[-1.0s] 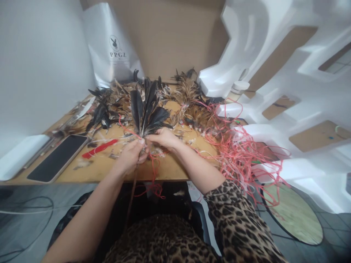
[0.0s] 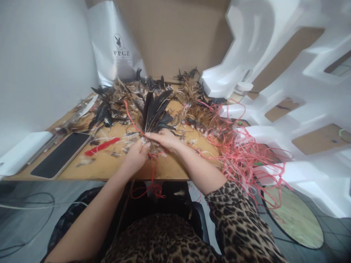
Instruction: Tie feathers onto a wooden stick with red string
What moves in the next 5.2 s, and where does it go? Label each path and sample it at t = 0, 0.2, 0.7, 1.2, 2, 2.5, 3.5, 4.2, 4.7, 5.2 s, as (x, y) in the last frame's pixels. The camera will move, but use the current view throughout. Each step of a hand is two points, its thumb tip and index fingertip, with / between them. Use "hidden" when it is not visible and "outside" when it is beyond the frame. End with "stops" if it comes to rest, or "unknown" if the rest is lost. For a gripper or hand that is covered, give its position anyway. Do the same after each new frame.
wooden stick with black feathers: (145, 137) (147, 137) (149, 142) (146, 141) (143, 141) (144, 141) (150, 144) (143, 143) (135, 139) (136, 139)
length of red string: (153, 178) (153, 178) (155, 176) (152, 179) (152, 178) (150, 177) (144, 181) (153, 181) (147, 182) (145, 178)
left hand: (152, 144)/(148, 146) (151, 145)/(148, 147) (153, 142)/(151, 150) (152, 144)/(148, 152) (149, 144)/(142, 154) (148, 145)/(144, 152) (149, 150)/(148, 152) (146, 144)/(140, 154) (137, 143)/(130, 150) (138, 143)/(131, 150)
right hand: (145, 134)/(156, 143) (145, 133)/(155, 142) (148, 140)/(156, 140) (145, 139)/(155, 142) (145, 141)/(150, 143) (144, 137)/(149, 140) (145, 138)/(144, 140) (147, 142)/(148, 146) (146, 138)/(144, 127) (142, 138)/(142, 139)

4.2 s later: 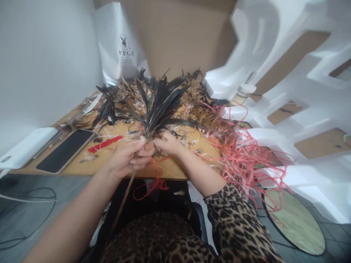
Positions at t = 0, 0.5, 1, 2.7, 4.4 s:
wooden stick with black feathers: (145, 141) (138, 137) (139, 137) (118, 135) (142, 157)
length of red string: (155, 179) (148, 180) (146, 175) (128, 183) (132, 192)
left hand: (148, 143)/(143, 152) (140, 141)/(133, 147) (141, 142)/(133, 148) (124, 137)/(119, 147) (152, 166)/(146, 165)
right hand: (149, 140)/(150, 144) (149, 136)/(147, 126) (145, 137)/(144, 137) (124, 136)/(131, 140) (129, 155)/(137, 162)

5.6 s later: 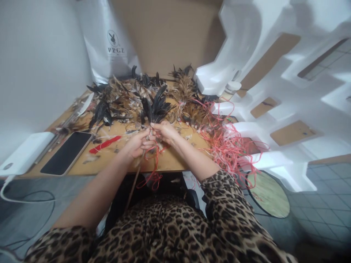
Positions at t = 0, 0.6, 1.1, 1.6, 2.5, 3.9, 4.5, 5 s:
length of red string: (154, 169) (154, 165) (153, 165) (150, 160) (149, 160) (150, 158) (153, 157) (153, 157)
right hand: (148, 123)/(155, 130) (153, 123)/(162, 126) unknown

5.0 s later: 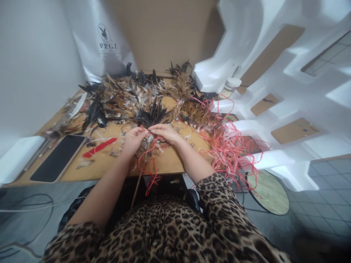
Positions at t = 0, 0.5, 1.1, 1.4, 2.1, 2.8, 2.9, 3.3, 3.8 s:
wooden stick with black feathers: (149, 137) (148, 137) (148, 136) (148, 136) (149, 137) (142, 136) stops
length of red string: (151, 159) (150, 160) (151, 160) (151, 160) (152, 159) (155, 157) (156, 157) (157, 151) (160, 149)
left hand: (149, 132)/(147, 133) (148, 131)/(145, 132) (150, 134)/(146, 131) (148, 134)/(149, 128) (149, 137)/(149, 135) (136, 129)/(136, 130) (133, 128)/(133, 130) (130, 124)/(128, 136) (132, 130)/(126, 139)
right hand: (151, 131)/(149, 130) (147, 135)/(149, 135) (148, 132)/(150, 134) (149, 133)/(150, 134) (148, 132)/(150, 133) (150, 133)/(153, 133) (150, 132)/(153, 133) (154, 123)/(156, 131) (155, 118)/(160, 130)

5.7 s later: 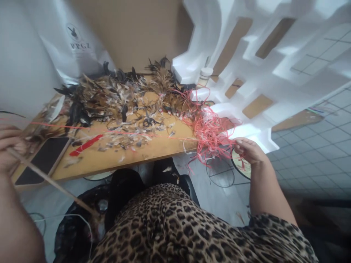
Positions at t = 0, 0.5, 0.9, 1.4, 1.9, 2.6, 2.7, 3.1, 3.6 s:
wooden stick with black feathers: hidden hidden (105, 113) (121, 121) stops
length of red string: (148, 134) (172, 128) (232, 129) (226, 128) (226, 123) (188, 101) (191, 109) (194, 109) (176, 104)
right hand: (237, 141)/(235, 142) (266, 124)/(258, 129) (268, 117)/(251, 113) (252, 108)/(235, 106) (254, 106)/(247, 96) (275, 107)/(277, 98) (268, 107)/(269, 98) (214, 105)/(208, 94) (215, 101)/(208, 94)

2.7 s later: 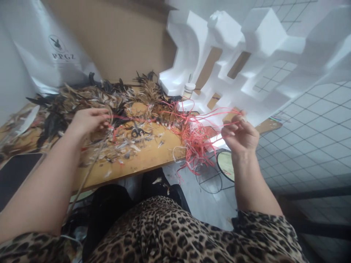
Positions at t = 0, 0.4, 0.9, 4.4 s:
length of red string: (178, 120) (181, 120) (165, 116) (152, 151)
right hand: (239, 119)/(239, 111) (197, 117)/(192, 108) (199, 113)/(192, 107) (207, 103)/(206, 104)

